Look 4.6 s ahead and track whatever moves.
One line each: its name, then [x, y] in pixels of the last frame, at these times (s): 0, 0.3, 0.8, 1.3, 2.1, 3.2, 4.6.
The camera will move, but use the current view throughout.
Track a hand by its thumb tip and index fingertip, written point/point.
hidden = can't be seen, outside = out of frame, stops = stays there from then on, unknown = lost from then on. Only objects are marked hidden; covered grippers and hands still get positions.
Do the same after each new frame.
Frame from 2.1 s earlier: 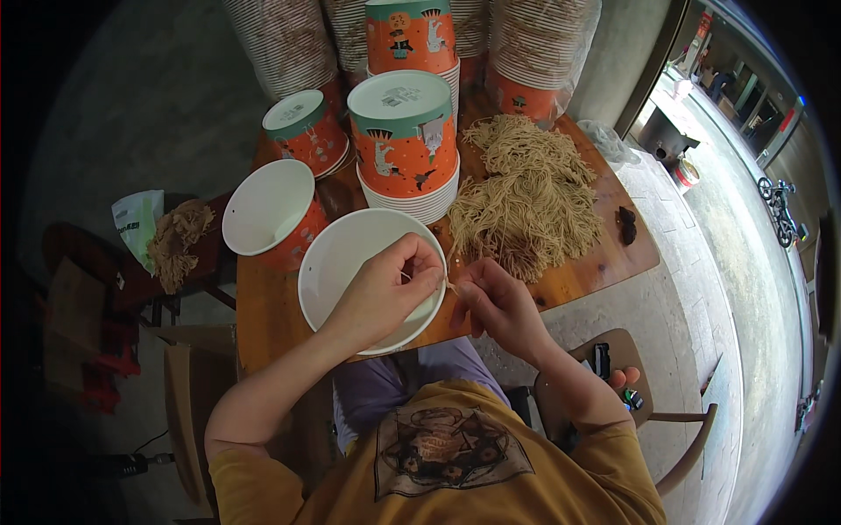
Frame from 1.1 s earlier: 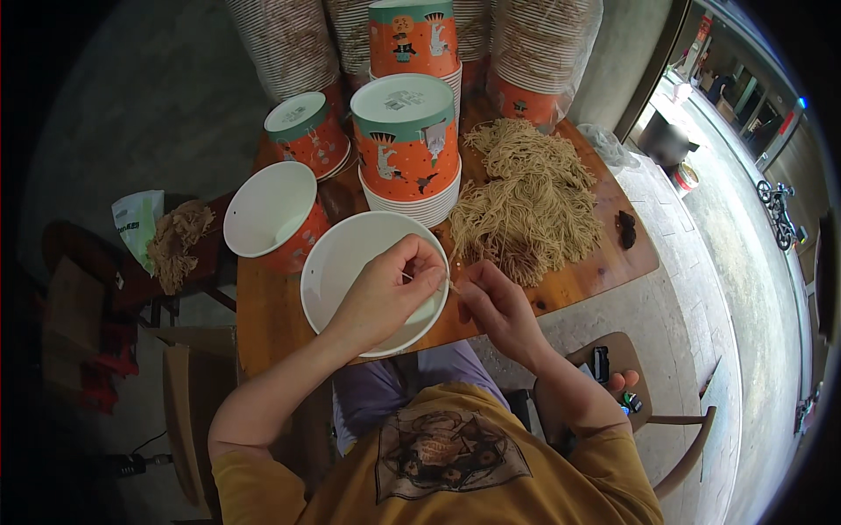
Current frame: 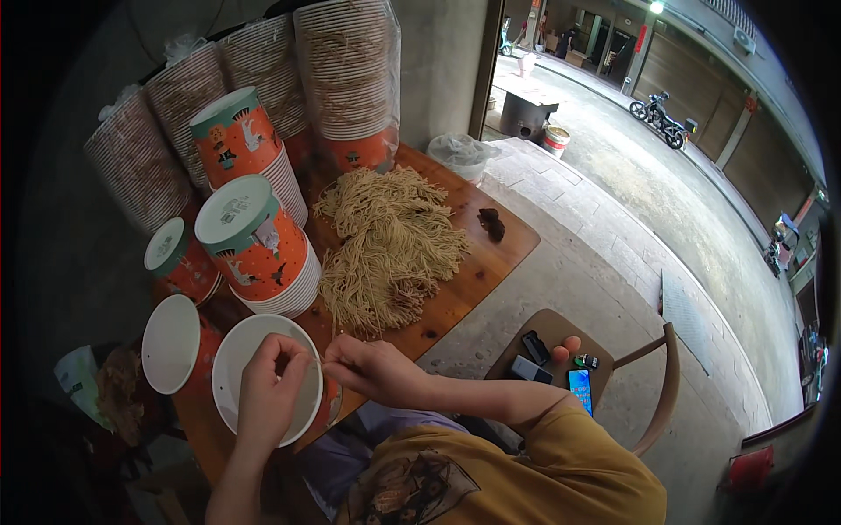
orange paper bucket: [271, 378] [269, 378] [260, 378] [265, 378] [274, 379] [271, 382] [242, 400]
piece of tan twine: [322, 360] [325, 367] [330, 400] [387, 350] [366, 374] hidden [269, 358]
left hand: [306, 358]/[300, 358] [331, 398]/[313, 378] [307, 413]/[312, 376] [321, 423]/[321, 397] [336, 443]/[332, 416] [312, 436]/[305, 422] [198, 431]/[191, 414]
right hand: [330, 372]/[335, 364] [330, 376]/[334, 369] [342, 407]/[345, 401] [336, 429]/[339, 417] [349, 458]/[344, 429] [341, 439]/[337, 421] [374, 281]/[362, 285]

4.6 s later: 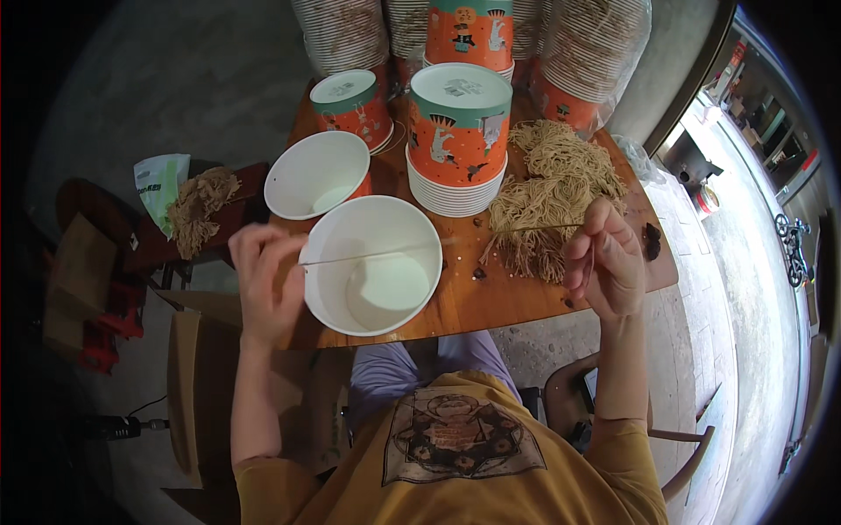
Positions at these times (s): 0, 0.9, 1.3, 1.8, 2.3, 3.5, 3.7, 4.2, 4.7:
piece of tan twine: [449, 240] [451, 258] [456, 267] [444, 263] [425, 272] [443, 243] [445, 251] [415, 223] [406, 215]
left hand: [299, 275]/[303, 254] [444, 298]/[439, 262] [448, 278]/[439, 281] [433, 262]/[418, 269] [406, 276]/[410, 273] [413, 232]/[416, 244] [439, 233]/[435, 239] [453, 248]/[456, 256] [456, 245]/[459, 250]
right hand: [604, 229]/[589, 226] [488, 275]/[499, 264] [499, 261]/[496, 246] [461, 275]/[463, 269] [441, 288]/[447, 276] [466, 285]/[472, 279] [457, 266]/[464, 258] [457, 232]/[460, 223] [459, 274]/[475, 271]

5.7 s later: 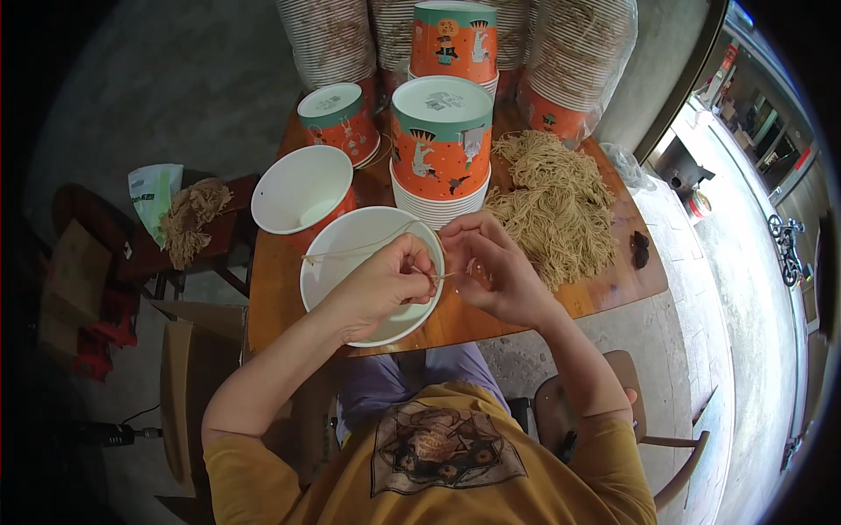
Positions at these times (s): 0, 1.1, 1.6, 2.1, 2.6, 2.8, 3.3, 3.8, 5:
piece of tan twine: [401, 232] [379, 257] [376, 256] [374, 255] [361, 260] [361, 263] [381, 255] [387, 250] [378, 252]
left hand: [431, 287]/[425, 268] [417, 283]/[415, 267] [429, 281]/[425, 277] [434, 280]/[424, 266] [427, 275]/[420, 265] [427, 272]/[423, 262] [439, 281]/[438, 262] [438, 278]/[440, 267] [407, 328]/[405, 302]
right hand: [459, 280]/[463, 270] [447, 282]/[455, 271] [446, 282]/[457, 272] [447, 280]/[454, 272] [448, 281]/[456, 273] [451, 278]/[456, 268] [452, 278]/[460, 268] [457, 265]/[457, 262] [447, 252]/[433, 248]

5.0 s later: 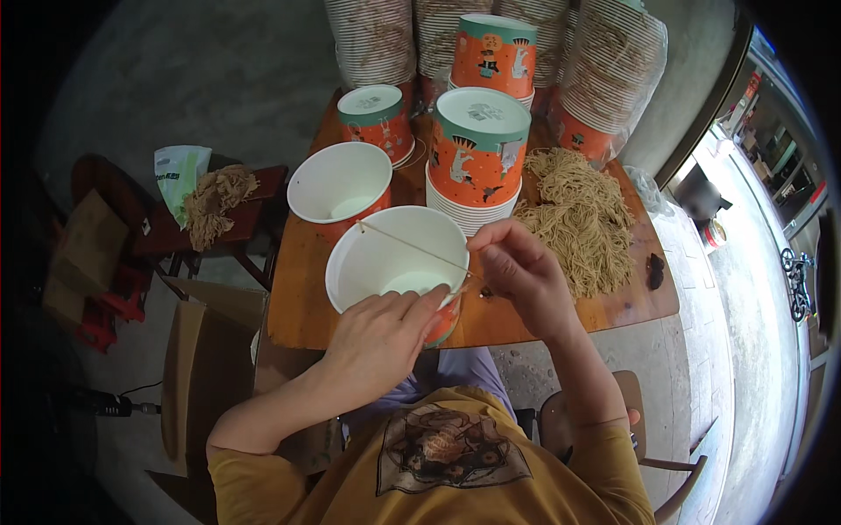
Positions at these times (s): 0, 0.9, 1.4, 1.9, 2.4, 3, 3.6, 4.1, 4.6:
orange paper bucket: [399, 272] [345, 271] [337, 146] [352, 61] [367, 97] [379, 120] [374, 131] stops
piece of tan twine: [418, 248] [436, 183] hidden hidden hidden hidden hidden hidden hidden
left hand: [435, 324]/[436, 300] [290, 201]/[316, 185] [295, 147]/[308, 143] [303, 66]/[324, 72] [321, 81]/[342, 91] [350, 100]/[342, 101] [268, 141]/[273, 135] [407, 293]/[412, 284] [443, 317]/[447, 310]
right hand: [483, 254]/[470, 249] [490, 174]/[444, 164] [392, 164]/[398, 129] [387, 57]/[399, 51] [379, 83]/[405, 80] [396, 116]/[408, 116] [561, 223]/[558, 216] [569, 244]/[569, 243] [574, 233]/[577, 231]

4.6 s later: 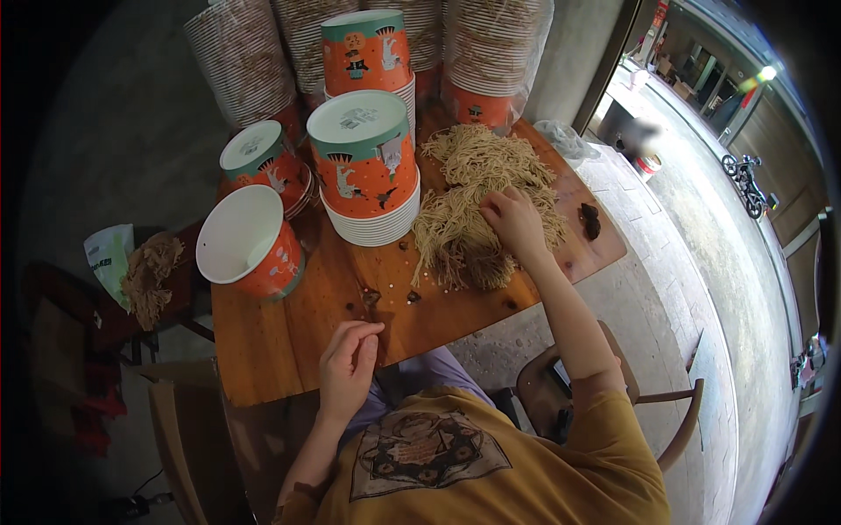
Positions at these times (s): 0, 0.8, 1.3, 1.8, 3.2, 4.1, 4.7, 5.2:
orange paper bucket: [251, 243] [251, 243] [251, 243] [247, 246] [260, 290] [269, 293] stops
piece of tan twine: hidden [379, 324] [343, 336] [349, 314] [315, 312] [388, 316] [344, 313] [330, 304]
left hand: [372, 338]/[375, 329] [366, 361]/[378, 354] [335, 341]/[327, 341] [266, 271]/[257, 256] [226, 315]/[226, 287] [304, 324]/[311, 308] [300, 322]/[307, 306] [298, 324]/[305, 301]
right hand: [489, 207]/[492, 205] [396, 295]/[397, 285] [348, 339]/[349, 331] [355, 316]/[358, 318] [318, 315]/[319, 313] [330, 345]/[330, 334] [345, 319]/[346, 312] [328, 315]/[336, 309]

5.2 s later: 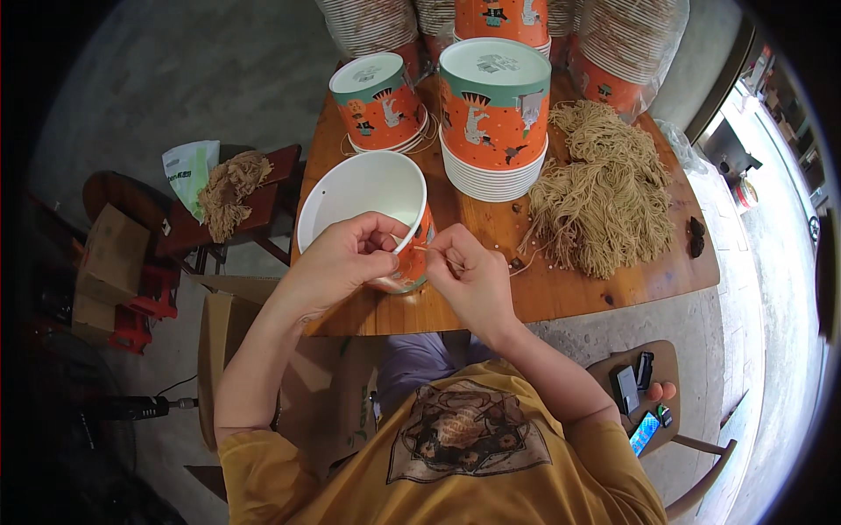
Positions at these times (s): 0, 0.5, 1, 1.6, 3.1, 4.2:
piece of tan twine: [434, 249] [512, 270] [514, 272] [444, 259] [436, 231] [434, 231]
left hand: [396, 262]/[408, 240] [403, 263]/[416, 236] [419, 249]/[426, 250] [407, 192]/[410, 201] [428, 225]/[439, 226] [422, 237]/[426, 217]
right hand: [429, 260]/[438, 256] [432, 258]/[441, 257] [433, 261]/[443, 255] [458, 269]/[465, 266] [432, 247]/[437, 246] [440, 238]/[444, 234]

